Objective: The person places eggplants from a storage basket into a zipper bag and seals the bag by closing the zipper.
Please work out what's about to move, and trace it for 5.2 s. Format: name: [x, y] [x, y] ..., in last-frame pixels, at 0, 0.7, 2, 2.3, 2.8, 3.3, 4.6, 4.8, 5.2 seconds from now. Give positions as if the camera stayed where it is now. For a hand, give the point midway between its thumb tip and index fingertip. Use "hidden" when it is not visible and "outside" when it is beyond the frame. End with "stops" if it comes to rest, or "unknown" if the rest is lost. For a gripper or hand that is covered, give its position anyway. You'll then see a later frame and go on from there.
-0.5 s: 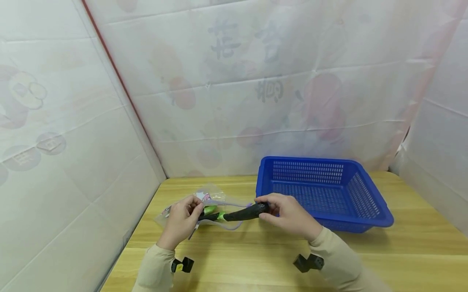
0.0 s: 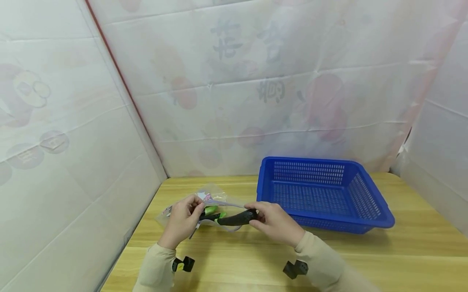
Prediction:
dark eggplant with green stem: [238, 218] [226, 220] [216, 217] [213, 217] [213, 218] [214, 218] [211, 207] stops
clear patterned zipper bag: [203, 211] [202, 210] [202, 209] [202, 209] [202, 209] [203, 210] [208, 205] [210, 205] [212, 202]
left hand: [210, 208] [210, 207] [210, 207] [211, 207] [211, 208] [212, 208] [217, 221] [212, 221] [207, 215]
right hand: [253, 216] [240, 220] [230, 216] [227, 217] [231, 218] [228, 223] [228, 212] [230, 211] [231, 210]

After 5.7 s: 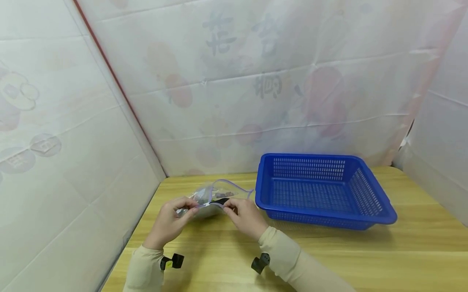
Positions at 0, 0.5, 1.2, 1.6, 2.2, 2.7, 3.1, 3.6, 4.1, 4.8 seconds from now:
dark eggplant with green stem: [214, 204] [214, 203] hidden hidden hidden hidden hidden hidden hidden [205, 209]
clear patterned zipper bag: [211, 200] [211, 200] [211, 201] [211, 202] [211, 203] [210, 203] [209, 204] [206, 206] stops
left hand: [204, 211] [206, 208] [210, 213] [212, 215] [211, 215] [209, 214] [205, 211] [199, 207] [193, 203] [186, 198]
right hand: [229, 211] [229, 212] [218, 215] [215, 217] [214, 218] [214, 219] [215, 220] [216, 220] [218, 219] [221, 219]

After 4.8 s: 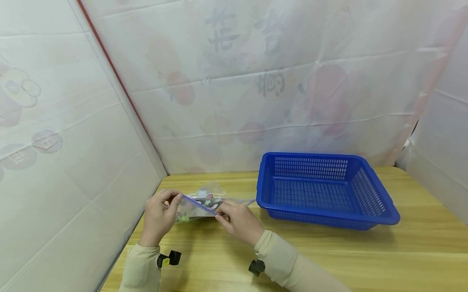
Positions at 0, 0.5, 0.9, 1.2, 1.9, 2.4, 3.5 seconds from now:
dark eggplant with green stem: [206, 208] [205, 203] [200, 200] [199, 199] [197, 197] hidden [206, 211]
clear patterned zipper bag: [204, 204] [204, 202] [201, 199] [199, 198] [197, 197] [198, 197] [208, 208]
left hand: [187, 197] [182, 193] [173, 191] [169, 190] [161, 189] [160, 189] [196, 219]
right hand: [222, 218] [227, 218] [231, 219] [234, 217] [241, 215] [245, 210] [242, 213]

